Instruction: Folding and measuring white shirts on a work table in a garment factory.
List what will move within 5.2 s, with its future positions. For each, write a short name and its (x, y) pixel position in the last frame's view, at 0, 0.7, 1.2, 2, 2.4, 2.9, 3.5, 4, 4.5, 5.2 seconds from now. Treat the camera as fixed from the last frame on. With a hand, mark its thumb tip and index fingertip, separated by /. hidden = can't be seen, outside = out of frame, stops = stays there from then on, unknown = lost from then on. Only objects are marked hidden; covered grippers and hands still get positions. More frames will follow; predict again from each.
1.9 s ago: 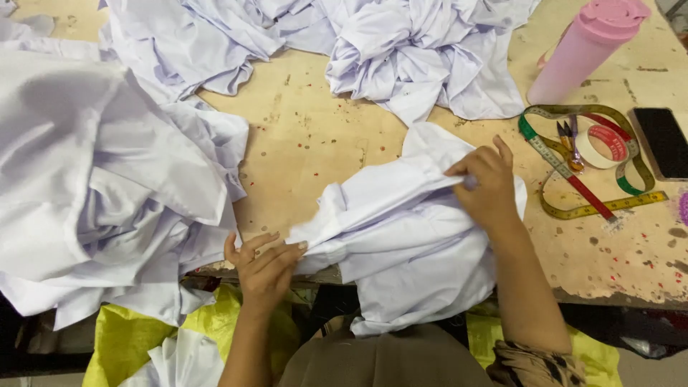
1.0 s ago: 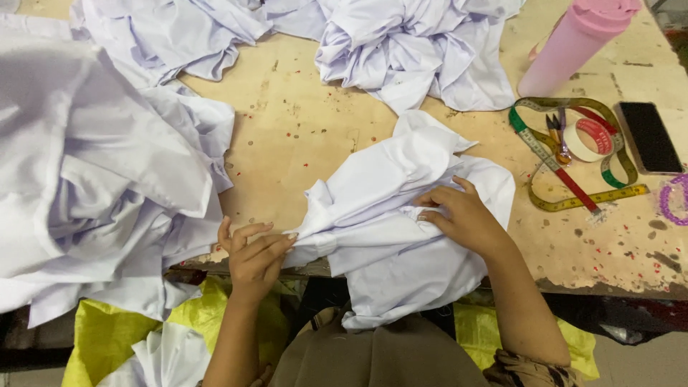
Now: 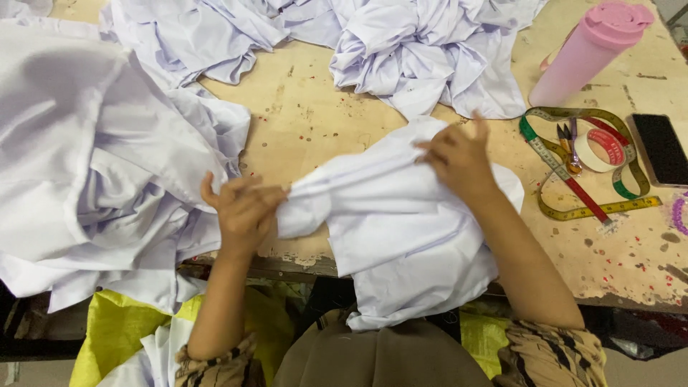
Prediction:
white shirt: (414, 224) (407, 220) (375, 151) (375, 187) (373, 189) (375, 192) (383, 179) (381, 182) (376, 190) (363, 196)
left hand: (279, 190)/(284, 195) (361, 208)/(363, 200) (290, 51)/(299, 41) (308, 108)/(305, 100) (307, 110)/(304, 105) (313, 117)/(312, 114) (299, 108)/(294, 104) (306, 108)/(301, 104) (313, 130)/(316, 112) (307, 117)/(303, 103)
right hand: (420, 154)/(421, 144) (466, 142)/(468, 126) (498, 36)/(506, 47) (471, 108)/(474, 106) (433, 169)/(442, 158) (410, 110)/(415, 109) (463, 90)/(482, 80) (461, 83)/(466, 71) (423, 117)/(435, 108) (379, 123)/(381, 98)

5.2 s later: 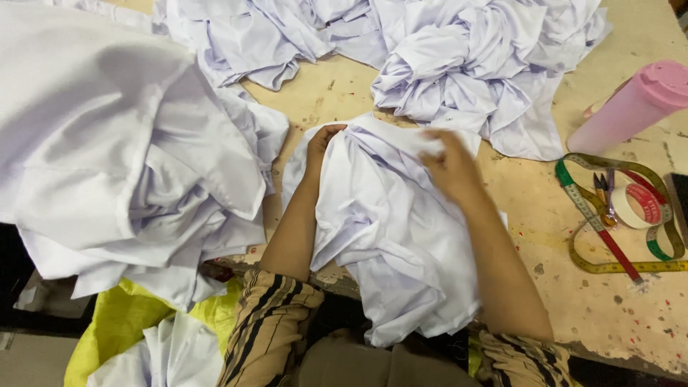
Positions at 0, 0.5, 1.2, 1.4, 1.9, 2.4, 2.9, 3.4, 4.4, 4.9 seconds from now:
white shirt: (392, 226) (411, 215) (436, 233) (439, 206) (424, 223) (414, 231) (422, 231) (413, 234) (411, 229) (428, 239)
left hand: (344, 138)/(342, 124) (352, 143)/(351, 129) (328, 200)/(332, 167) (290, 104)/(289, 67) (326, 247)/(311, 229) (330, 167)/(315, 167) (308, 159)/(297, 164) (312, 166)/(287, 159) (300, 163)/(285, 151) (333, 160)/(305, 109)
right hand: (422, 157)/(426, 133) (471, 136)/(471, 120) (532, 209)/(523, 194) (571, 162)/(591, 147) (543, 301)/(525, 286) (514, 208)/(566, 178) (566, 203)/(567, 218) (577, 210)/(639, 199) (554, 221)/(566, 215) (549, 207)/(630, 165)

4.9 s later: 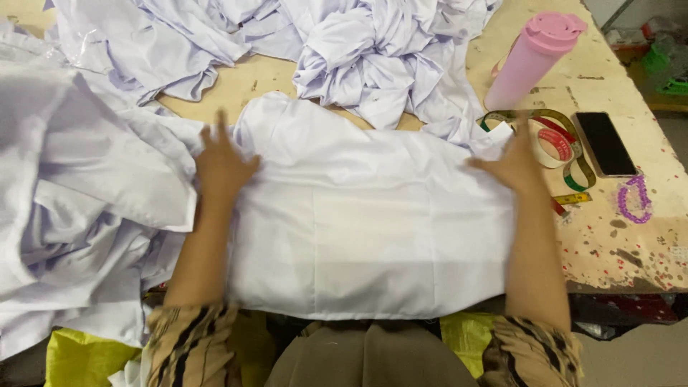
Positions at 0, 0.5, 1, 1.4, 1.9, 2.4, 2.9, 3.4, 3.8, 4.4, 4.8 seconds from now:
white shirt: (365, 215) (371, 59) (370, 173) (376, 176) (371, 176) (371, 180) (369, 185) (375, 204) (360, 175) (354, 158) (315, 179)
left hand: (260, 157)/(218, 110) (199, 78)/(177, 79) (227, 200)/(225, 197) (311, 210)/(298, 180) (325, 234)/(328, 235) (288, 272)/(295, 264) (283, 240)/(300, 234) (264, 269)/(279, 225) (246, 153)/(237, 136) (267, 174)/(275, 171) (283, 167)/(273, 156)
right hand: (464, 161)/(524, 109) (568, 46)/(575, 30) (515, 197)/(524, 188) (410, 197)/(422, 153) (419, 182)/(392, 151) (458, 225)/(452, 211) (474, 194)/(464, 182) (479, 271)/(471, 218) (487, 147)/(503, 121) (393, 128)/(410, 96) (318, 207)/(303, 181)

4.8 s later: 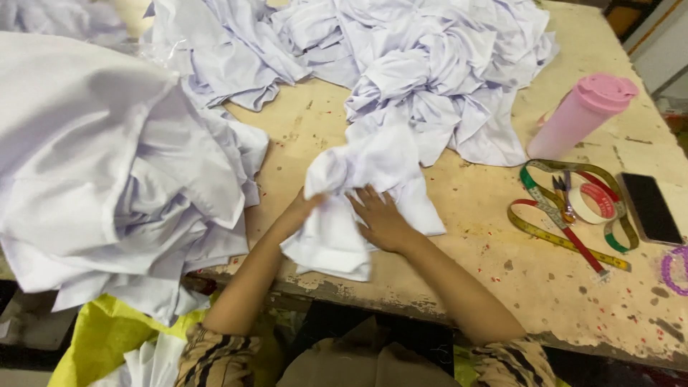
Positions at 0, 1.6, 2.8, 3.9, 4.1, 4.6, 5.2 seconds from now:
white shirt: (360, 199) (16, 134) (80, 95) stops
white shirt: (403, 95) (403, 95) (373, 205) (374, 256) stops
white shirt: (473, 113) (473, 113) (448, 110) (410, 152) (418, 155) (412, 101) (418, 87)
right hand: (358, 225)/(347, 199) (188, 138)/(186, 120) (402, 185)/(411, 153) (428, 124)/(445, 84) (398, 215)/(390, 159) (399, 85)/(411, 48) (455, 41)/(471, 10)

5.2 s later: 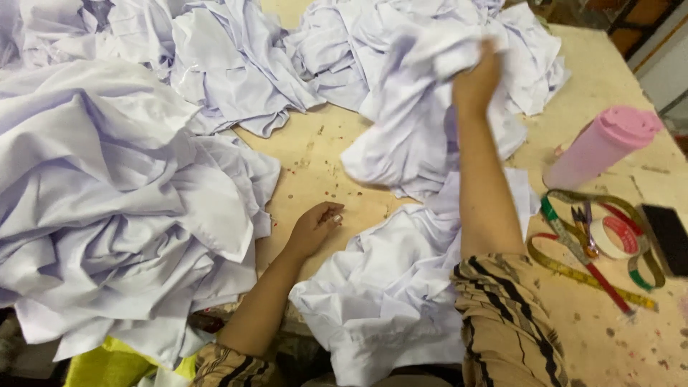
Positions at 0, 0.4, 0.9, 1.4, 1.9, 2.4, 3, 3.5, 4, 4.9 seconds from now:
white shirt: (387, 290) (387, 290) (387, 290) (385, 308) (424, 270) (415, 315) (503, 325) (505, 297) (441, 352) (407, 309)
white shirt: (430, 113) (424, 131) (434, 121) (454, 131) stops
left hand: (338, 217)/(343, 208) (340, 220)/(342, 209) (336, 223)/(339, 211) (323, 205)/(332, 200) (327, 202)/(333, 201) (358, 255)/(352, 252) (423, 260)/(426, 247) (398, 236)/(401, 218) (370, 164)/(384, 135) (277, 197)/(307, 168)
right hand: (470, 68)/(486, 38) (407, 176)/(402, 142) (428, 151)/(426, 143) (411, 281)/(397, 258) (471, 254)/(486, 238) (432, 254)/(423, 248) (590, 208)/(572, 172) (594, 195)/(586, 159) (468, 318)/(414, 273) (545, 310)/(537, 292)

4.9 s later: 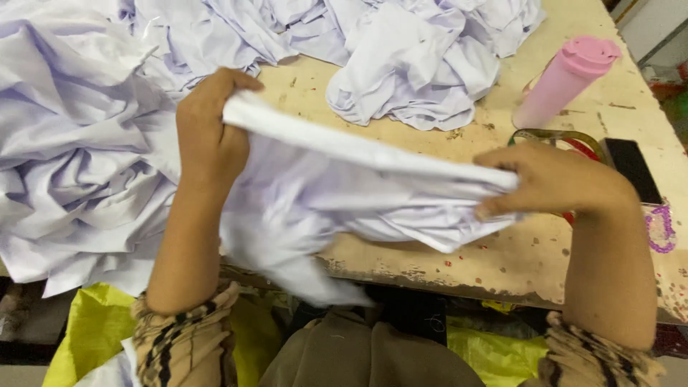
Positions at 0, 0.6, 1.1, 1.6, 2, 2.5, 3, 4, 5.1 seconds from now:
white shirt: (339, 193) (375, 224) (371, 255) (371, 243) (376, 245) (382, 205) (382, 136) (386, 142) (364, 155)
left hand: (232, 119)/(257, 91) (329, 179)/(327, 150) (329, 215)/(331, 191) (339, 190)/(337, 162) (300, 183)/(304, 166) (281, 99)/(270, 79) (275, 162)/(291, 151) (277, 162)/(273, 154) (357, 142)/(358, 153)
right hand: (479, 215)/(476, 203) (448, 181)/(455, 146) (453, 224)/(463, 215) (404, 219)/(405, 189) (462, 201)/(473, 182) (521, 110)/(530, 79) (499, 191)/(487, 186) (498, 190)/(509, 182) (356, 170)/(358, 158)

